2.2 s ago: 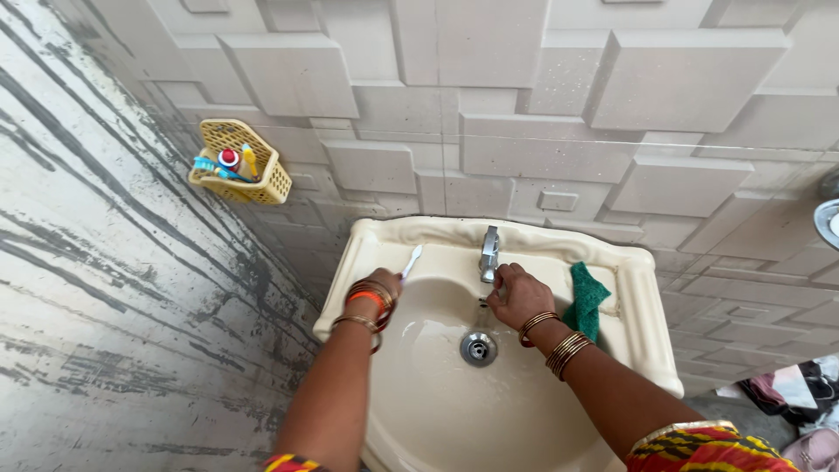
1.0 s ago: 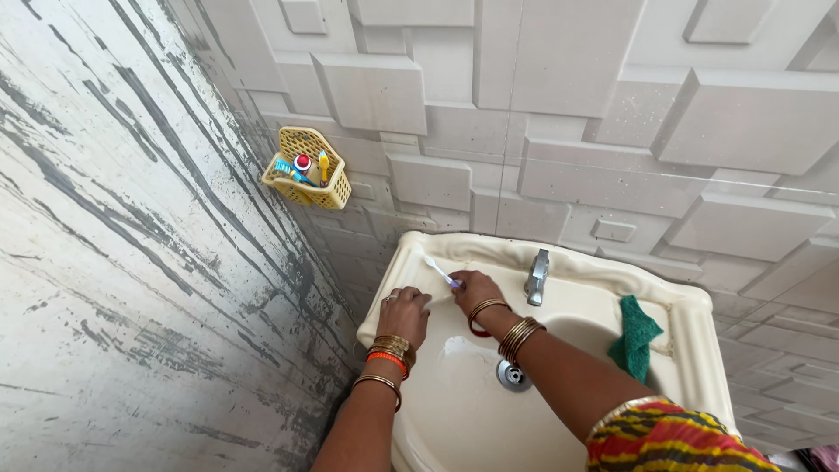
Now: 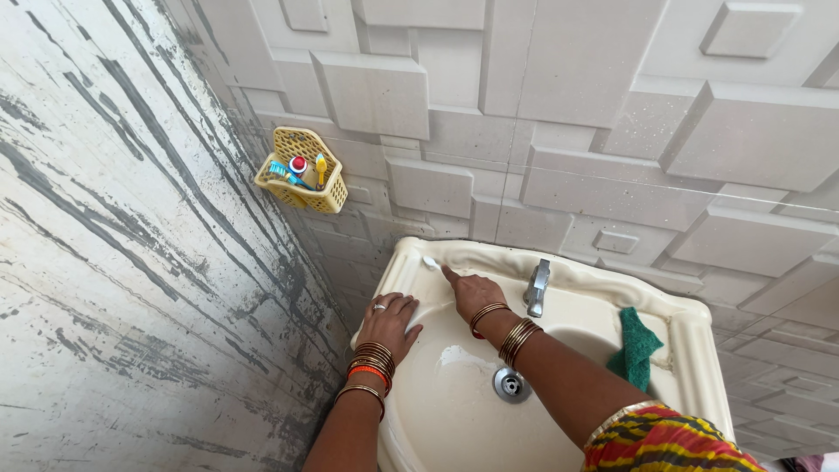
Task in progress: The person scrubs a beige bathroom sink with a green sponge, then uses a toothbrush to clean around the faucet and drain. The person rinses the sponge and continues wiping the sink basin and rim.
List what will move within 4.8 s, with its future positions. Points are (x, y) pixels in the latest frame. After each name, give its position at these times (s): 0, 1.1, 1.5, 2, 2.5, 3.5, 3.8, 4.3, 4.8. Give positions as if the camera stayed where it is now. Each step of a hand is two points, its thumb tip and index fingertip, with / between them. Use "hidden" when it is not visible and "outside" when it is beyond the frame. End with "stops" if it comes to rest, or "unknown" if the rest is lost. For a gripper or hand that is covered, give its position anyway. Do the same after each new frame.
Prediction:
white and purple toothbrush: (440, 269) (429, 291) (424, 256) (415, 270) (419, 259) (414, 277) (405, 290) (426, 305) (428, 307)
left hand: (418, 327)/(413, 301) (428, 326)/(375, 277) stops
right hand: (470, 295)/(450, 265) (447, 310)/(434, 290) (443, 273)/(429, 258) (444, 276)/(421, 263) (452, 287)/(422, 259) (445, 309)/(420, 267) (441, 309)/(413, 277) (456, 359)/(434, 307) (453, 340)/(435, 305)

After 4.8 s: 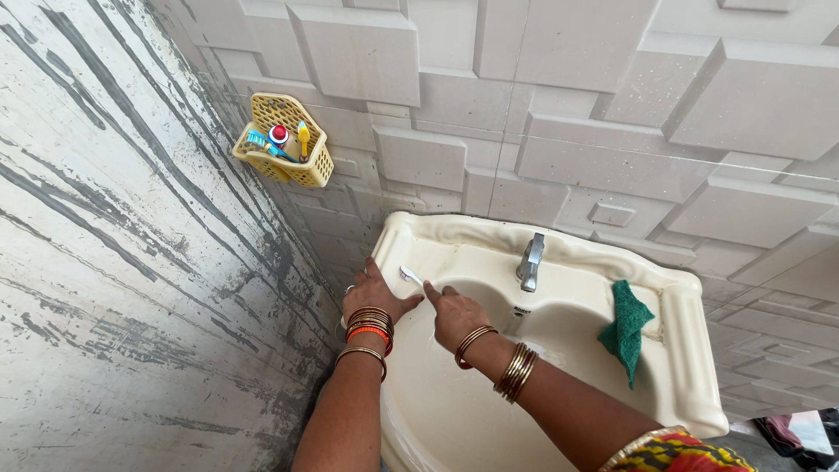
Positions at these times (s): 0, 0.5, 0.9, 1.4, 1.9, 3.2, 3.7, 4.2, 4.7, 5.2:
white and purple toothbrush: (421, 282) (422, 289) (420, 270) (405, 298) (422, 256) (462, 265) (438, 292) (470, 268) (430, 301) (530, 303)
left hand: (421, 302)/(364, 257) (420, 303)/(364, 257) (419, 303)/(363, 255) (416, 302)/(363, 258) (419, 304)/(383, 245) (420, 305)/(384, 248) (420, 304)/(384, 247) (419, 306)/(382, 251) (415, 303)/(387, 249) (544, 248)/(523, 236)
right hand: (447, 315)/(428, 280) (451, 328)/(431, 290) (440, 318)/(429, 278) (418, 329)/(415, 299) (437, 323)/(431, 293) (477, 340)/(458, 280) (484, 349)/(459, 287) (474, 305)/(465, 278) (445, 314)/(436, 298) (524, 309)/(519, 293)

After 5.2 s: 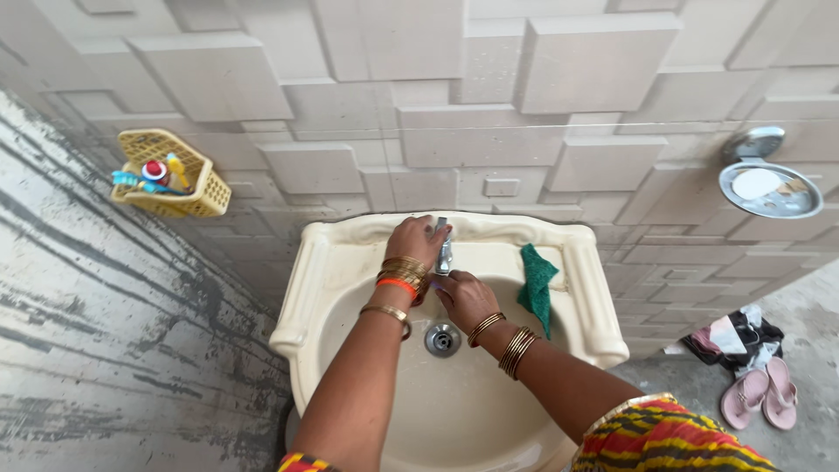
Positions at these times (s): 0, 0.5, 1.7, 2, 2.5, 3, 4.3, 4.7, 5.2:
white and purple toothbrush: (437, 286) (426, 277) (373, 249) stops
green scouring sponge: (536, 285) (536, 285) (529, 254) (502, 261) (460, 272) (535, 242) (435, 296) (372, 373) (400, 407)
left hand: (447, 231)/(428, 225) (428, 224)/(428, 224) (460, 270)/(469, 262) (433, 271)/(436, 253) (408, 246)/(419, 239) (496, 228)/(513, 228) (407, 254)/(402, 238) (316, 343)/(268, 335) (286, 364)/(311, 369)
right hand: (439, 293)/(433, 279) (434, 285)/(437, 271) (517, 273)/(528, 246) (468, 279)/(460, 252) (475, 279)/(465, 257) (515, 274)/(526, 248) (455, 321)/(421, 305) (382, 384)/(372, 345) (399, 421)/(373, 392)

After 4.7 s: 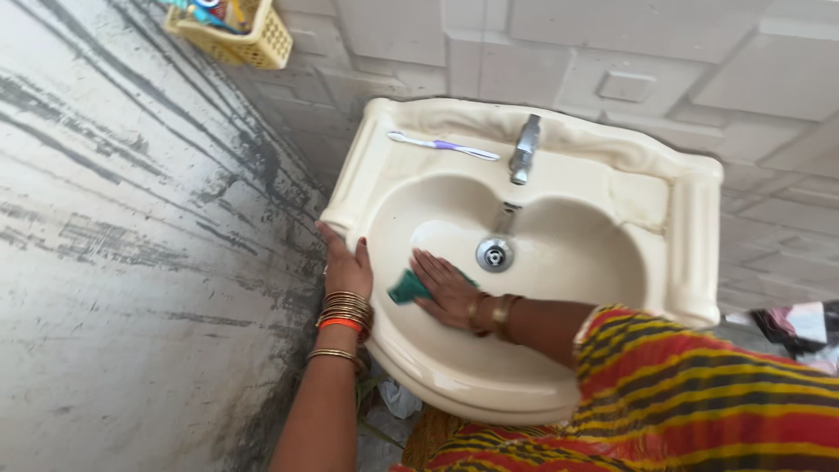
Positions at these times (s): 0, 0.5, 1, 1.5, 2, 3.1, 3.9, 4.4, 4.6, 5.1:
green scouring sponge: (413, 285) (434, 324) (398, 302) (446, 297) (465, 331) (367, 281) (345, 252) (358, 297) (364, 318) (411, 363)
left hand: (361, 242)/(314, 224) (328, 257)/(352, 266) (341, 287)/(339, 272) (403, 327)/(409, 312) (447, 333)/(451, 301) (344, 295)/(333, 276) (347, 255)/(371, 249) (405, 327)/(428, 309) (360, 317)/(383, 297) (401, 365)/(400, 342)
right hand: (421, 298)/(418, 257) (432, 337)/(410, 303) (392, 300)/(385, 280) (434, 318)/(428, 302) (463, 300)/(458, 297) (410, 291)/(398, 288) (432, 366)/(437, 337) (436, 340)/(440, 323) (439, 345)/(441, 329) (449, 339)/(449, 325)

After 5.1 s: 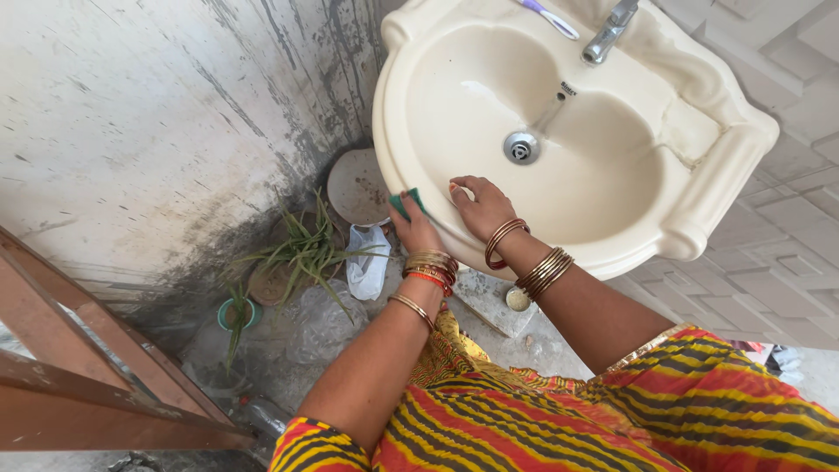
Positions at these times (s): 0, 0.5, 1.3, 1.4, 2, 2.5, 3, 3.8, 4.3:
white and purple toothbrush: (535, 7) (535, 7) (535, 7) (535, 7) (535, 7) (535, 7) (535, 7) (531, 64) (516, 137)
green scouring sponge: (405, 203) (391, 104) (600, 222) (635, 205) (682, 150) (649, 121) (595, 86) (594, 86) (598, 31)
left hand: (398, 195)/(400, 184) (427, 154)/(417, 120) (515, 235)/(482, 254) (565, 262)/(528, 258) (642, 260)/(644, 200) (633, 260)/(652, 204) (600, 225)/(583, 214) (522, 75)/(529, 77) (531, 89)/(539, 90)
right hand: (454, 188)/(455, 184) (486, 176)/(480, 167) (584, 235)/(598, 257) (607, 228)/(611, 245) (658, 172)/(685, 147) (623, 163)/(647, 122) (584, 133)/(599, 80) (589, 119)/(606, 101) (571, 53)/(619, 35)

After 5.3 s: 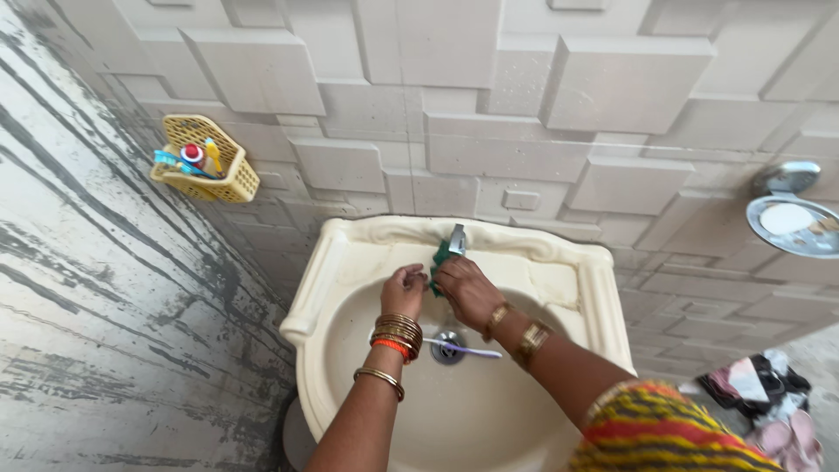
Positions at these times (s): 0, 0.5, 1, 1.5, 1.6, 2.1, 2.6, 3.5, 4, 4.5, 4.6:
green scouring sponge: (440, 261) (436, 306) (444, 305) (452, 305) (453, 305) (458, 305) (452, 303) hidden hidden (390, 263) (402, 249)
left hand: (418, 274)/(422, 266) (417, 276)/(423, 268) (413, 278)/(419, 271) (417, 280)/(423, 275) (414, 278)/(421, 273) (409, 277)/(416, 272) (408, 278)/(416, 275) (408, 282)/(417, 278) (413, 286)/(422, 283) (388, 260)/(391, 245) (395, 273)/(393, 248)
right hand: (443, 287)/(436, 280) (427, 290)/(427, 285) (430, 286)/(447, 287) (424, 290)/(441, 288) (422, 285)/(437, 282) (420, 285)/(442, 289) (424, 283)/(448, 287) (436, 283)/(448, 282) (436, 283)/(444, 279) (402, 273)/(394, 254) (405, 285)/(393, 254)

